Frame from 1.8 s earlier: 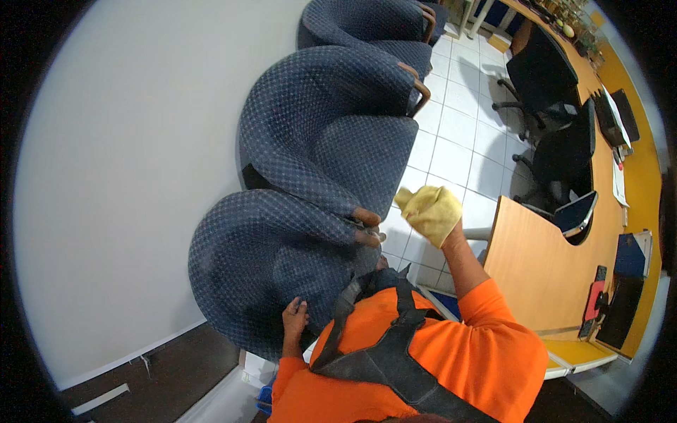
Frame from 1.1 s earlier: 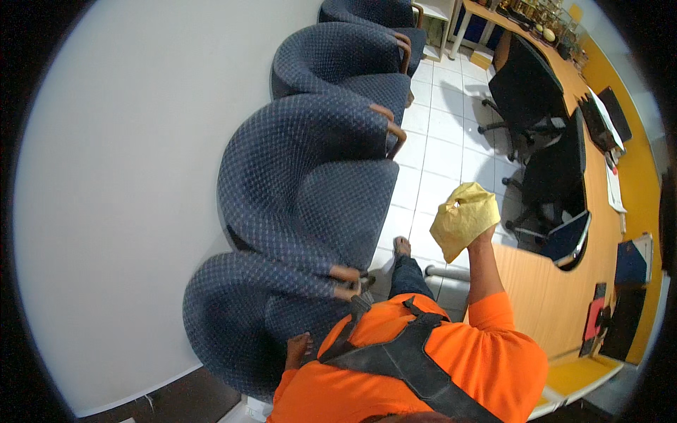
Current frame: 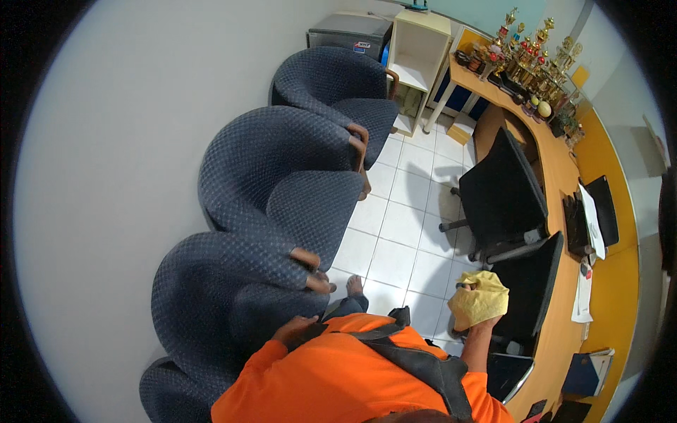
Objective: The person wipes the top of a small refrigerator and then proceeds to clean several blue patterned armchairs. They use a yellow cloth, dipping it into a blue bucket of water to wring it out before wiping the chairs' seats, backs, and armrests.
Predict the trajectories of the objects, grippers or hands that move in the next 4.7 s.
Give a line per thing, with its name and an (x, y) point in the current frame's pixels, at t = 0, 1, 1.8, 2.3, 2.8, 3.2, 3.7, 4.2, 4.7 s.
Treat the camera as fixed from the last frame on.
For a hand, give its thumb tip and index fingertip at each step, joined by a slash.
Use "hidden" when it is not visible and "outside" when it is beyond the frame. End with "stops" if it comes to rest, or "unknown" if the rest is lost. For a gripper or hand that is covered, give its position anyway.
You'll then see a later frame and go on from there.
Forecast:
yellow cleaning cloth: (479, 300) (458, 129) (388, 75) (350, 61) (296, 64) (282, 81) (315, 123) (355, 118) (291, 76)
left hand: (317, 320)/(315, 326) (342, 209)/(334, 218) (348, 125)/(324, 125) (356, 141)/(340, 138) (358, 143)/(344, 140) (357, 141)/(341, 136) (358, 124)/(338, 134) (327, 121)/(308, 127) (349, 125)/(330, 128)
right hand: (497, 288)/(484, 277) (468, 116)/(458, 113) (382, 67)/(382, 67) (343, 60)/(347, 55) (278, 76)/(278, 76) (274, 97)/(273, 99) (325, 128)/(314, 130) (353, 106)/(347, 107) (290, 84)/(285, 76)

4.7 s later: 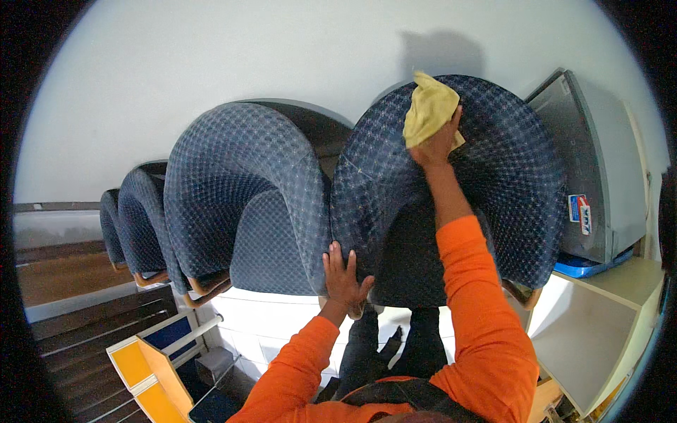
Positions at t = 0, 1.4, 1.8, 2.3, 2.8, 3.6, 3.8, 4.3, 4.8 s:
yellow cleaning cloth: (429, 110) (420, 98) (379, 133) (490, 122) (455, 196) (489, 151) (389, 199) (446, 162) (488, 194)
left hand: (373, 277)/(351, 250) (383, 261)/(366, 238) (374, 261)/(357, 238) (373, 262)/(353, 237) (365, 191)/(345, 158) (367, 178)/(344, 149) (369, 177)/(345, 149) (367, 176)/(346, 148) (360, 178)/(343, 150)
right hand: (409, 121)/(421, 98) (360, 130)/(362, 127) (406, 140)/(400, 135) (463, 149)/(473, 136) (471, 203)/(459, 192) (457, 151)/(481, 148) (393, 218)/(394, 202) (427, 180)/(442, 164) (462, 183)/(479, 187)

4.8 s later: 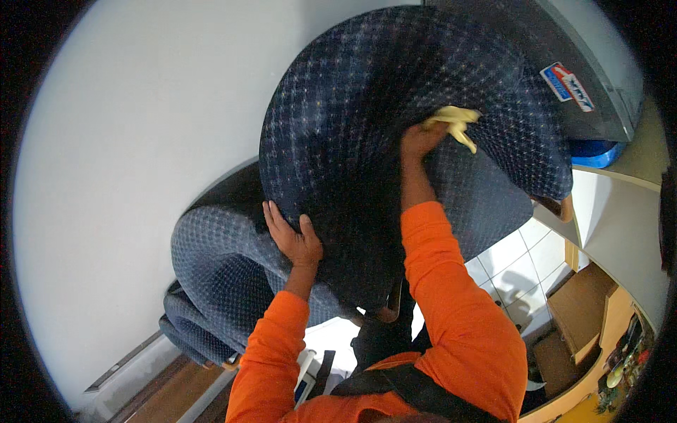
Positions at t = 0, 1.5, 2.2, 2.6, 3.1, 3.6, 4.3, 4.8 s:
yellow cleaning cloth: (454, 121) (393, 226) (403, 229) (398, 168) (466, 155) (532, 218) (451, 138) (421, 255)
right hand: (420, 128)/(440, 119) (405, 243)/(405, 231) (415, 234)/(411, 225) (402, 197)/(394, 192) (474, 165)/(472, 151) (514, 223)/(524, 218) (443, 157)/(447, 143) (425, 256)/(422, 250)

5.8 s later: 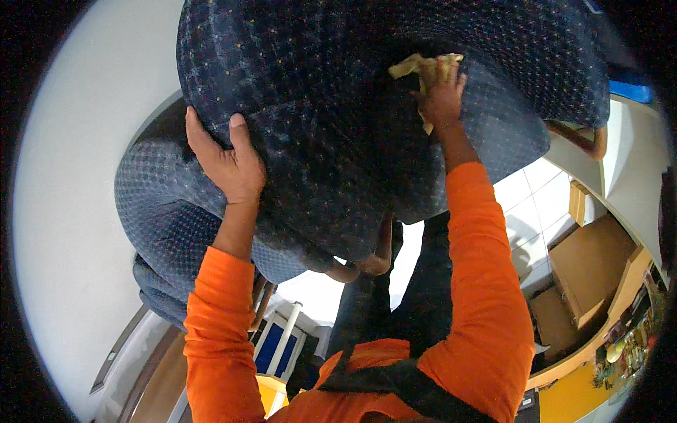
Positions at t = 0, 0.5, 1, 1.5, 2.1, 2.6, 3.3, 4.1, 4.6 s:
yellow cleaning cloth: (422, 72) (392, 170) (425, 212) (484, 103) (468, 60) (404, 69) (385, 147) (466, 96) (431, 180)
left hand: (237, 118)/(194, 111) (231, 119)/(190, 111) (222, 120)/(184, 111) (219, 119)/(182, 111) (219, 129)/(182, 118) (222, 130)/(185, 119) (226, 127)/(187, 117) (211, 125)/(177, 116) (209, 122)/(173, 115)
right hand: (415, 93)/(419, 65) (400, 187)/(396, 166) (427, 220)/(432, 206) (475, 114)/(488, 107) (462, 66)/(477, 58) (381, 88)/(379, 74) (384, 166)/(373, 150) (478, 121)/(478, 106) (438, 200)/(448, 185)

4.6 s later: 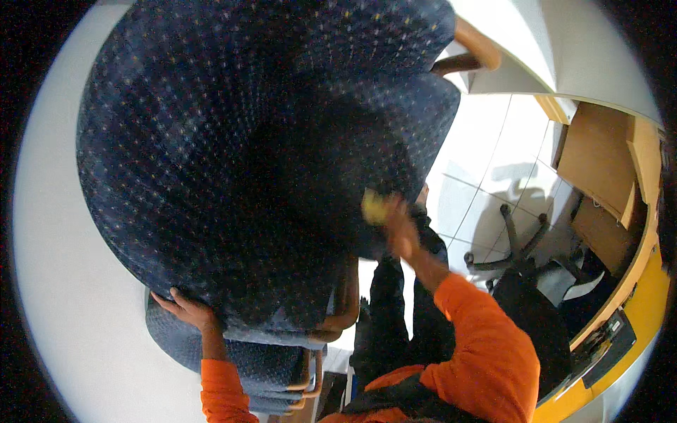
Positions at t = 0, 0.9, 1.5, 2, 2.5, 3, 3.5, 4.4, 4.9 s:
yellow cleaning cloth: (374, 207) (389, 268) (354, 249) (353, 150) (496, 24) (455, 27) (491, 58) outside (465, 21)
right hand: (393, 219)/(393, 201) (401, 252)/(403, 237) (362, 256)/(343, 246) (365, 179)/(357, 161) (468, 47)/(481, 29) (427, 40)/(448, 26) (492, 70)/(494, 57) (455, 10)/outside (432, 53)/(437, 29)

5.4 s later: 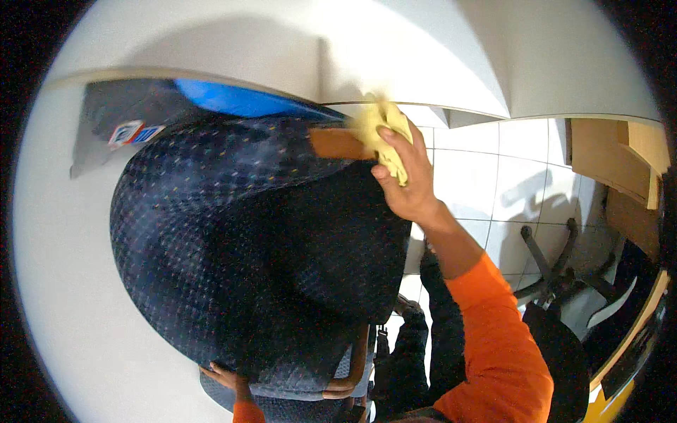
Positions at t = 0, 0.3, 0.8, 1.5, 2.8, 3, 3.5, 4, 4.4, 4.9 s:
yellow cleaning cloth: (384, 134) (384, 144) (400, 132) (414, 129) (380, 334) (350, 367) (361, 349) (370, 313) (383, 311) (341, 341)
left hand: (213, 363)/(199, 363) (215, 362)/(199, 367) (204, 374)/(198, 374) (202, 365)/(193, 366) (227, 339)/(209, 343) (236, 337)/(215, 342) (229, 340)/(210, 345) (226, 341)/(206, 345) stops
right hand: (386, 161)/(400, 129) (386, 167)/(387, 151) (395, 129)/(392, 128) (403, 132)/(411, 130) (394, 326)/(381, 318) (352, 373)/(348, 356) (362, 355)/(366, 342) (365, 315)/(371, 306) (353, 326)/(358, 318) (344, 345)/(345, 337)

